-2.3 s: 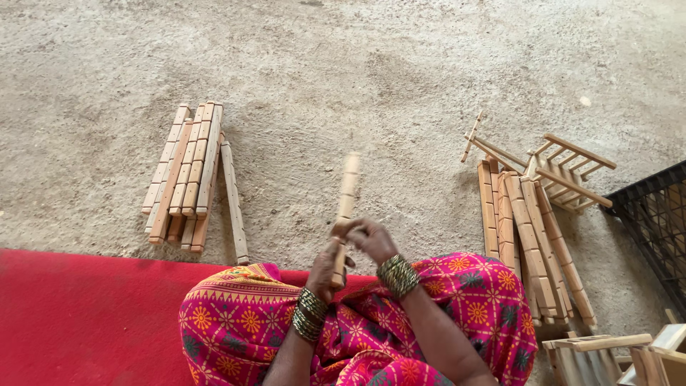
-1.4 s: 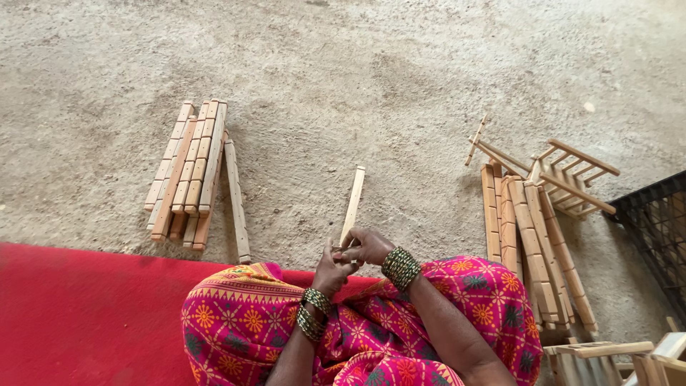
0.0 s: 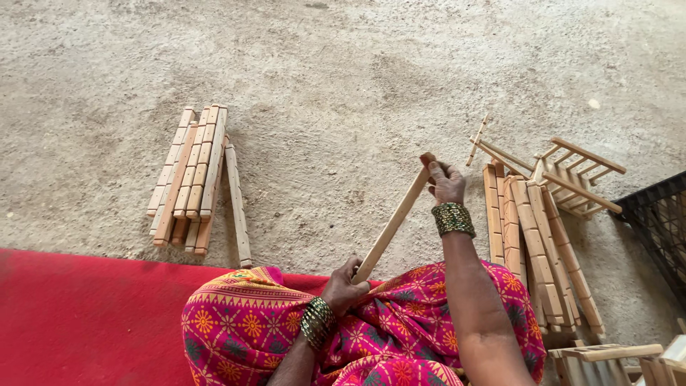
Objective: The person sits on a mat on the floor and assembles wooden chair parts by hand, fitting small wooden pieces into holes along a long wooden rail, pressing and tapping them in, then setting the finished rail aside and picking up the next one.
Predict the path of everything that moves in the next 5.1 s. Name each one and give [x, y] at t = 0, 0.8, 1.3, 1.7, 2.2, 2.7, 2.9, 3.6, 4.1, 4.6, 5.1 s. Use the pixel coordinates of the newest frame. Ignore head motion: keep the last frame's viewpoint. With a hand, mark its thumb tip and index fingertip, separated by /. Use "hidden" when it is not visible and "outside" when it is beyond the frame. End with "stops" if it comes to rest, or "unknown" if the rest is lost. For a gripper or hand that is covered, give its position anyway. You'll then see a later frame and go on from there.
grooved wooden rail: [390, 228] [370, 228] [364, 226] [390, 238] [367, 221] [351, 215] [378, 224] [358, 216] [375, 219] [382, 230] [387, 233]
small brown sandpaper piece: [428, 160] [386, 181] [365, 200] [447, 159] [389, 182] [343, 232] [399, 184] [335, 241] [341, 235] [431, 180] [452, 179]
left hand: [368, 285]/[366, 270] [364, 269]/[365, 261] [357, 267]/[365, 250] [374, 289]/[378, 269] [364, 270]/[354, 247] [358, 263]/[351, 250] [365, 276]/[358, 257] [348, 269]/[322, 233] [340, 268]/[338, 259] [341, 269]/[341, 258] [348, 275]/[346, 259]
right hand: [432, 161]/[434, 161] [391, 185]/[393, 186] [369, 203]/[374, 208] [447, 165]/[455, 171] [390, 184]/[401, 194] [346, 235]/[349, 234] [403, 187]/[410, 190] [344, 243]/[351, 242] [342, 229]/[357, 233] [435, 183]/[442, 189] [455, 179]/[458, 185]

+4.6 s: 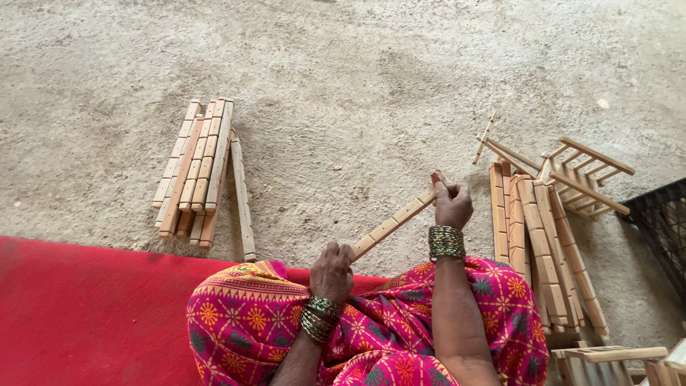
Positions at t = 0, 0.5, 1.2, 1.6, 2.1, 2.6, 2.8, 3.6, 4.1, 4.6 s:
grooved wooden rail: [386, 227] [390, 230] [381, 229] [382, 230] [358, 206] [316, 208] [314, 210] [345, 214] [370, 224] [380, 212]
small brown sandpaper piece: [436, 178] [457, 177] [455, 176] [453, 174] [415, 184] [336, 241] [338, 246] [360, 212] [373, 189] [396, 167]
left hand: [343, 265]/[344, 254] [351, 271]/[349, 255] [337, 262]/[338, 252] [337, 263]/[338, 253] [350, 263]/[343, 260] [339, 246]/[336, 240] [336, 246]/[333, 238] [355, 252]/[351, 247] [371, 263]/[370, 243] [364, 236]/[370, 246]
right hand: [440, 181]/[447, 187] [460, 177]/[463, 184] [462, 176]/[455, 177] [458, 176]/[452, 170] [418, 191]/[416, 181] [344, 244]/[341, 240] [340, 257]/[335, 244] [344, 242]/[336, 233] [377, 188]/[372, 183] [404, 173]/[400, 158]

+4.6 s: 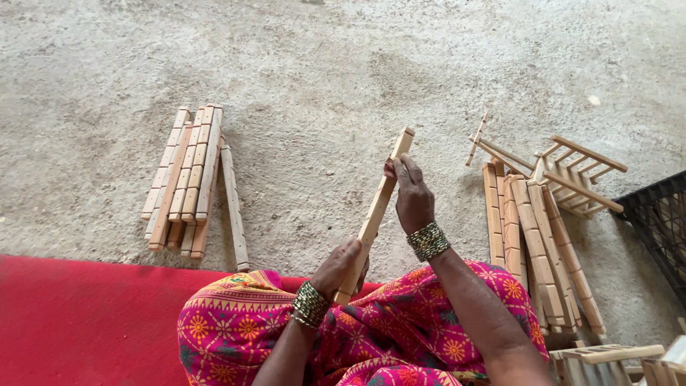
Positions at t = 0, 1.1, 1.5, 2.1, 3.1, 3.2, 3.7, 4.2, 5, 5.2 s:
grooved wooden rail: [375, 216] [368, 217] [349, 214] [378, 236] [342, 229] [346, 229] [376, 240] [363, 231] [354, 223] [375, 232]
small brown sandpaper piece: [389, 169] [385, 170] [336, 233] [411, 166] hidden hidden [420, 167] [356, 215] [344, 227] [398, 181]
left hand: [359, 240]/[366, 250] [343, 237]/[367, 242] [349, 239]/[351, 237] [370, 276]/[368, 240] [329, 227]/[347, 229] [338, 226]/[355, 233] [359, 256]/[370, 239] [360, 264]/[353, 233] [354, 259]/[346, 229] [368, 271]/[364, 240]
right hand: [398, 176]/[394, 160] [393, 177]/[387, 170] [346, 237]/[343, 229] [417, 171]/[413, 165] [336, 269]/[324, 256] [335, 264]/[328, 251] [426, 162]/[425, 164] [361, 208]/[363, 210] [354, 224]/[351, 221] [404, 182]/[402, 179]

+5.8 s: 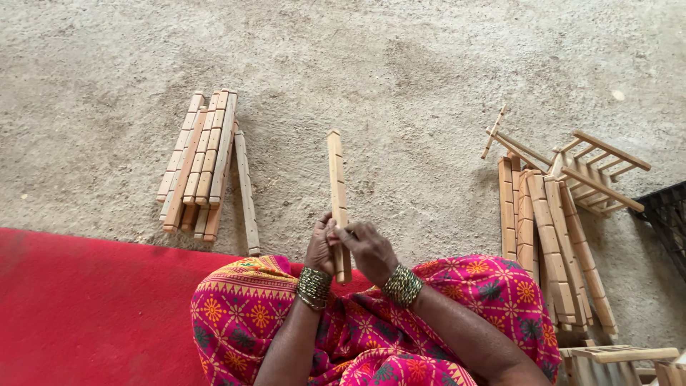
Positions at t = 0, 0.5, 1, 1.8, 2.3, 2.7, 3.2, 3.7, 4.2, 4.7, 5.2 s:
grooved wooden rail: [339, 206] [330, 203] [357, 207] [396, 232] [407, 239] [393, 222] [370, 201] [358, 195] [386, 197] [393, 201] [378, 201]
small brown sandpaper piece: [339, 233] [326, 247] [362, 209] hidden hidden hidden [361, 210] [379, 188] [400, 163] [417, 146] [372, 202]
left hand: [331, 211]/[335, 204] [323, 214]/[330, 204] [354, 227]/[352, 208] [386, 250]/[390, 232] [372, 257]/[383, 256] [377, 250]/[377, 250] [361, 229]/[368, 240] [341, 220]/[359, 225] [358, 225]/[377, 232] [358, 229]/[378, 238] [351, 233]/[370, 242]
right hand: [344, 242]/[336, 229] [343, 255]/[330, 240] [362, 221]/[362, 207] [428, 182]/[407, 189] [493, 167]/[477, 165] [428, 184]/[402, 188] [375, 198]/[371, 191] [347, 222]/[344, 212] [405, 165]/[399, 158] [427, 147]/[430, 154] [383, 203]/[380, 198]

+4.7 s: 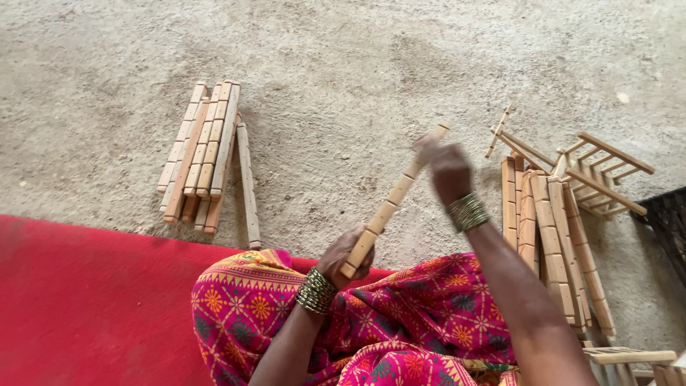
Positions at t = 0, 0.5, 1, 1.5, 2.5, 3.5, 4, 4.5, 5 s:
grooved wooden rail: [394, 198] [379, 197] [368, 210] [377, 214] [376, 223] [382, 230] [379, 230] [372, 236] [376, 236]
small brown sandpaper piece: [420, 144] [373, 198] [371, 207] [369, 215] [410, 178] [418, 183] [423, 168] [430, 166] [437, 164]
left hand: [359, 226]/[379, 235] [351, 229]/[370, 239] [369, 251]/[368, 239] [358, 282]/[352, 247] [323, 277]/[321, 260] [332, 281]/[329, 273] [350, 293]/[336, 286] [356, 295]/[357, 281] [351, 289]/[361, 291]
right hand: [430, 145]/[433, 152] [384, 200]/[382, 195] [366, 238]/[358, 231] [375, 220]/[370, 212] [412, 179]/[409, 171] [426, 186]/[422, 176] [424, 173]/[423, 164] [369, 276]/[359, 262] [374, 275]/[365, 263]

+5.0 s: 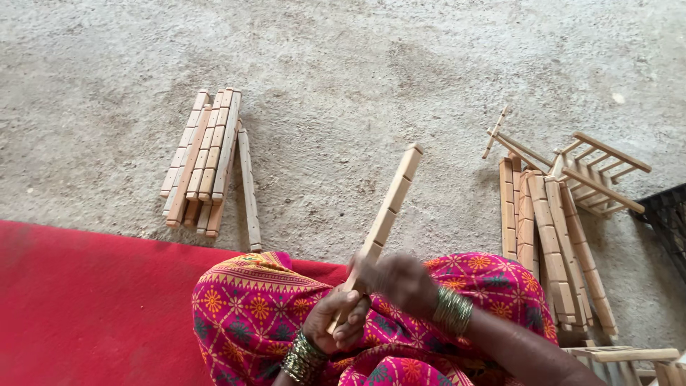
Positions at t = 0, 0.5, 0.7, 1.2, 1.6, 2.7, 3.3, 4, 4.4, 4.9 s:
grooved wooden rail: [376, 238] [397, 241] [379, 254] [372, 244] [353, 194] [559, 240] [537, 242] stops
small brown sandpaper piece: [436, 165] [443, 163] [433, 175] [409, 203] [389, 225] hidden hidden [461, 177] [388, 224] [389, 224]
left hand: [351, 291]/[362, 293] [362, 306]/[355, 303] [339, 293]/[338, 274] [312, 286]/[311, 271] [343, 271]/[338, 273] [221, 236]/[213, 232] [258, 232]/[249, 218] [267, 242]/[258, 225] [271, 233]/[259, 226] [270, 225]/[260, 227]
right hand: [374, 277]/[365, 265] [455, 173]/[445, 164] [382, 243]/[377, 244] [442, 195]/[434, 195] [406, 236]/[388, 229] [551, 258]/[574, 264] [531, 266]/[554, 266] [460, 183]/[459, 181] [388, 234]/[389, 235] [388, 233]/[390, 233]

